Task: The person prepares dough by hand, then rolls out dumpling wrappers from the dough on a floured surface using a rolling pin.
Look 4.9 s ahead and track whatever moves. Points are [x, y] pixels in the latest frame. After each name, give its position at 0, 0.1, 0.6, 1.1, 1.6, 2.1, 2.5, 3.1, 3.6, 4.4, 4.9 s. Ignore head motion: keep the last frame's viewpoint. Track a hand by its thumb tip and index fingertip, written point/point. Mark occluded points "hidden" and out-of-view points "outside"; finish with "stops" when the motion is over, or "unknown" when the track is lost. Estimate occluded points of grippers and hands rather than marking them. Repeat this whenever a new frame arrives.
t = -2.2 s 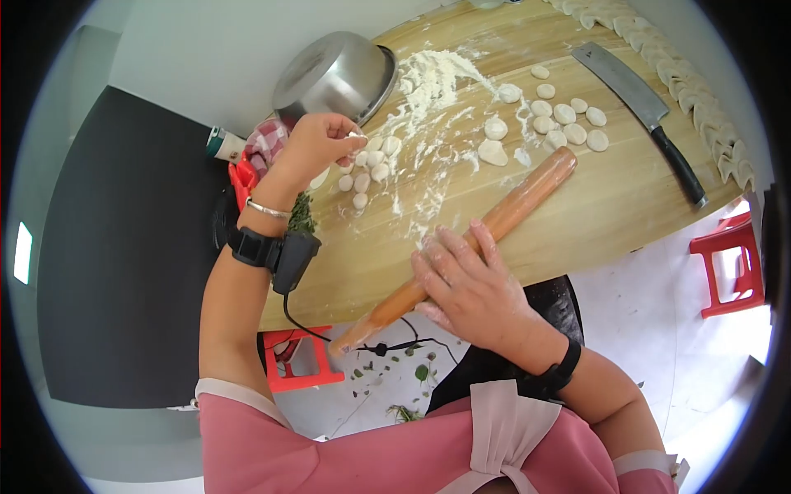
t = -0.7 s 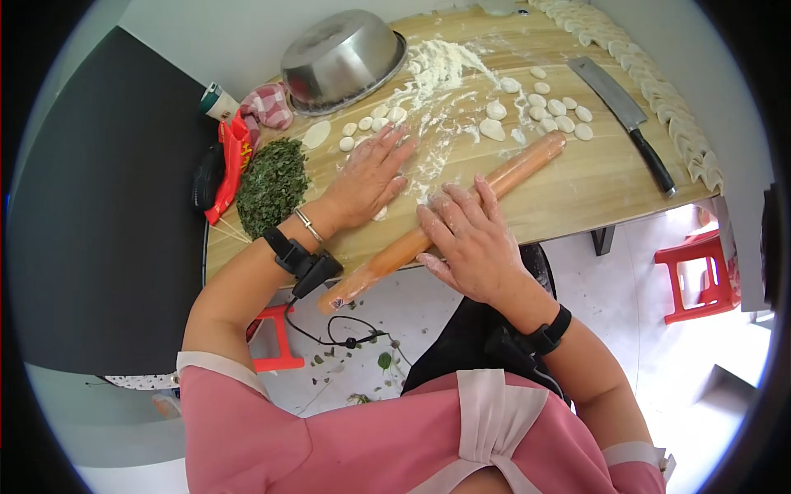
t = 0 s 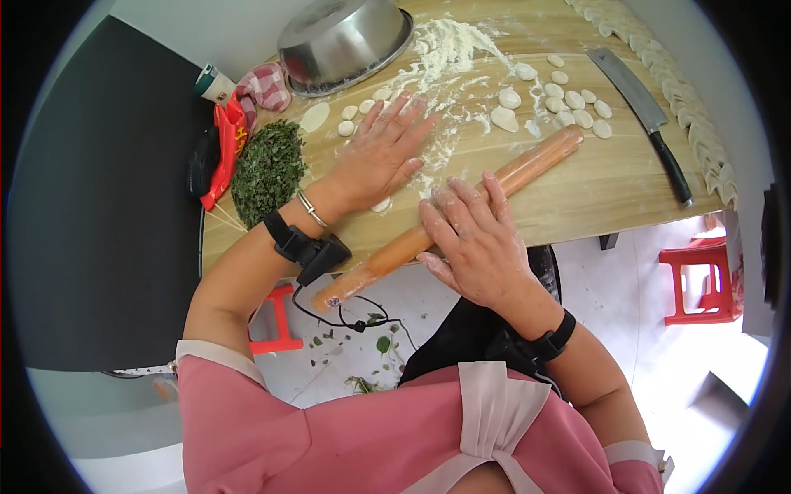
wooden rolling pin: [450, 218] [450, 218] [449, 219] [448, 220] [446, 227] [431, 186] [433, 207] [438, 219] [440, 225] [439, 222] [423, 194]
round dough wrapper: [381, 204] [381, 204] [381, 204] [381, 204] [381, 215] [380, 208] [380, 202] [378, 216] [370, 224] [374, 220] [372, 215]
left hand: [413, 159]/[434, 116] [414, 162]/[436, 118] [413, 153]/[433, 109] [388, 161]/[400, 130] [381, 217]/[369, 203] [365, 191]/[370, 189] [372, 210]/[377, 189] [371, 220]/[368, 211] [365, 231]/[365, 217] [373, 221]/[367, 214] [367, 205]/[361, 207]

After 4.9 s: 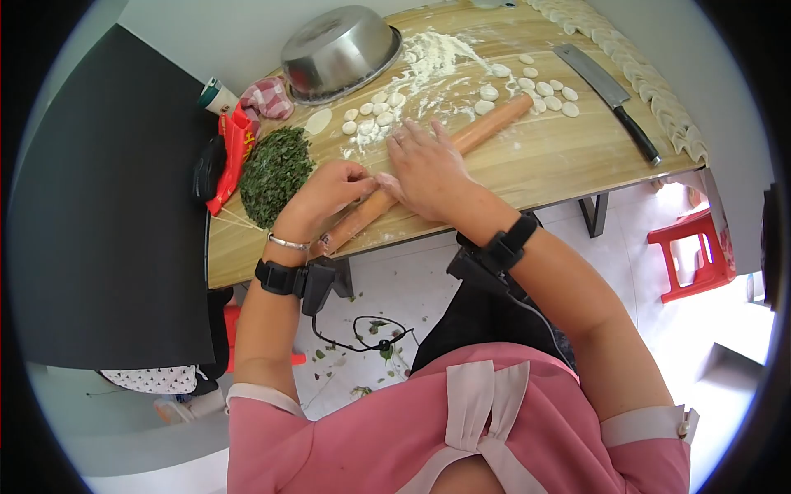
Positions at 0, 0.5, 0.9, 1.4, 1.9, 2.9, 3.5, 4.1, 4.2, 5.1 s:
wooden rolling pin: [423, 174] [425, 181] [434, 193] [417, 170] [420, 177] [427, 182] [429, 181] [425, 173] [434, 188] [434, 187]
round dough wrapper: [378, 197] [376, 193] [379, 189] [368, 177] [369, 193] [372, 194] [372, 197] [371, 187] [374, 202] [376, 202]
right hand: [382, 179]/[393, 136] [386, 190]/[401, 144] [407, 222]/[424, 168] [372, 172]/[382, 139] [378, 177]/[391, 141] [384, 191]/[392, 149] [386, 183]/[395, 141] [376, 176]/[388, 134] [397, 201]/[409, 154] [398, 200]/[413, 151]

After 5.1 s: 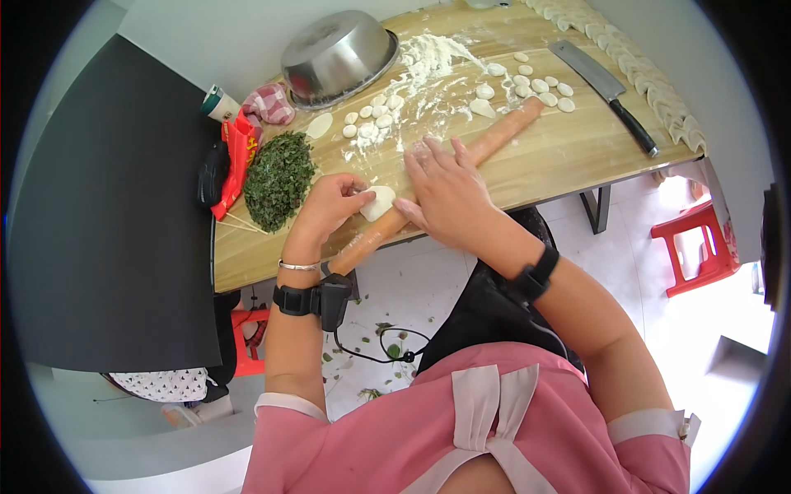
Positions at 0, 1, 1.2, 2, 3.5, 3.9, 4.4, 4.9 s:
wooden rolling pin: [434, 185] [426, 166] [439, 187] [441, 190] [435, 181] [433, 178] [426, 165] [442, 187]
round dough wrapper: [377, 203] [370, 180] [378, 200] [372, 203] [381, 200] [381, 191] [381, 195] [380, 200]
left hand: [372, 195]/[368, 194] [374, 187]/[373, 182] [376, 195]/[375, 188] [368, 195]/[365, 197] [376, 185]/[372, 199] [379, 194]/[370, 192] [376, 188]/[374, 183] [377, 195]/[365, 174]
right hand: [399, 199]/[412, 151] [375, 171]/[389, 134] [409, 204]/[417, 154] [414, 213]/[425, 159] [397, 196]/[412, 149] [396, 188]/[407, 143] [379, 167]/[398, 131] [411, 207]/[423, 153]

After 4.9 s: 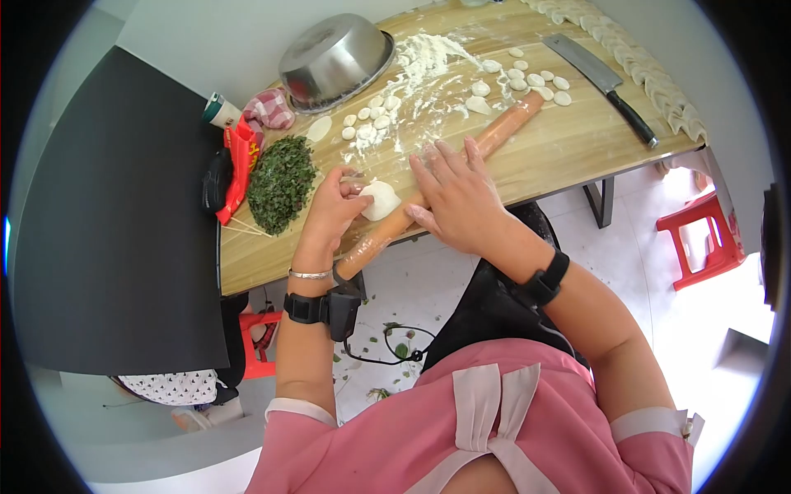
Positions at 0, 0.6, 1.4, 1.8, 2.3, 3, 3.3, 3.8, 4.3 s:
wooden rolling pin: [439, 185] [442, 181] [440, 187] [424, 167] [433, 180] [434, 182] [420, 164] [434, 177] [437, 183]
left hand: [375, 195]/[364, 175] [384, 192]/[380, 182] [377, 191]/[375, 186] [373, 194]/[369, 191] [373, 187]/[371, 186] [371, 191]/[369, 197] [372, 188]/[366, 194] [365, 176]/[370, 187] [365, 187]/[365, 186]
right hand: [409, 206]/[419, 153] [411, 207]/[420, 156] [412, 206]/[418, 155] [380, 170]/[398, 136] [393, 186]/[408, 141] [399, 188]/[410, 143] [370, 162]/[389, 129] [395, 185]/[406, 145] [406, 192]/[414, 149]

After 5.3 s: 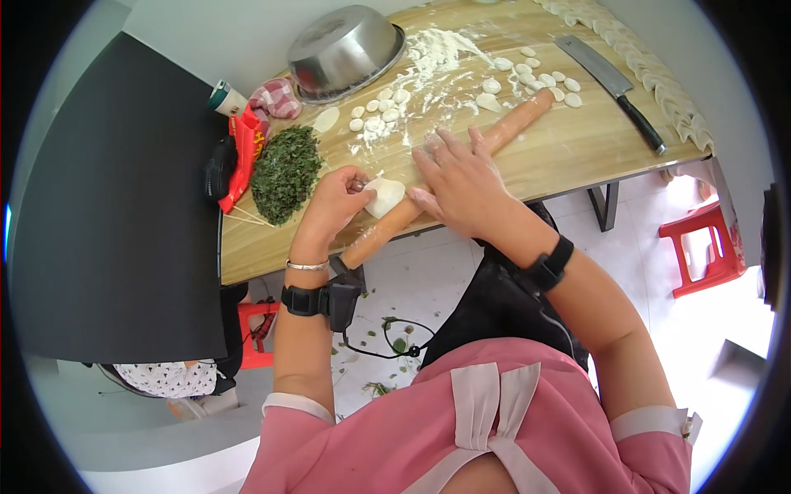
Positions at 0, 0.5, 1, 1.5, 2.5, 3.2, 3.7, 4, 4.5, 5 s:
wooden rolling pin: [447, 179] [439, 170] [436, 160] [453, 183] [439, 163] [440, 168] [439, 165] [434, 159] [439, 164] [455, 178]
round dough wrapper: [384, 198] [383, 190] [373, 186] [380, 195] [378, 185] [378, 189] [374, 194] [369, 183] [369, 194] [357, 182]
left hand: [373, 190]/[371, 185] [377, 190]/[373, 186] [369, 172]/[369, 176] [379, 189]/[378, 168] [380, 181]/[371, 184] [379, 193]/[370, 191] [366, 180]/[361, 197] [374, 186]/[365, 192] [360, 173]/[358, 181] [348, 173]/[348, 170]
right hand: [412, 191]/[419, 147] [397, 172]/[398, 131] [383, 157]/[393, 121] [426, 202]/[428, 156] [392, 161]/[401, 125] [391, 170]/[405, 133] [391, 163]/[405, 126] [381, 156]/[389, 121] [386, 168]/[399, 131] [420, 203]/[421, 157]

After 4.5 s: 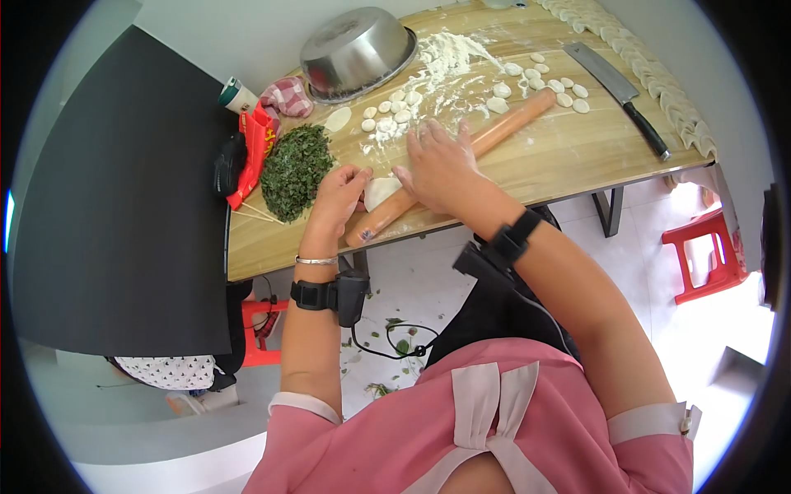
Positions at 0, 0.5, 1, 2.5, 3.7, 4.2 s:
wooden rolling pin: [450, 165] [466, 180] [472, 178] [469, 178] [476, 188] [487, 174]
round dough wrapper: [382, 193] [370, 180] [331, 119] [339, 118] stops
left hand: [372, 172]/[370, 180] [361, 172]/[360, 169] [306, 111]/[302, 110] [388, 148]/[389, 115] [406, 195]/[395, 190] [396, 170]/[390, 169]
right hand: [399, 168]/[412, 132] [433, 203]/[434, 158] [437, 208]/[439, 164] [436, 214]/[443, 177] [426, 216]/[440, 192] [575, 101]/[580, 77]

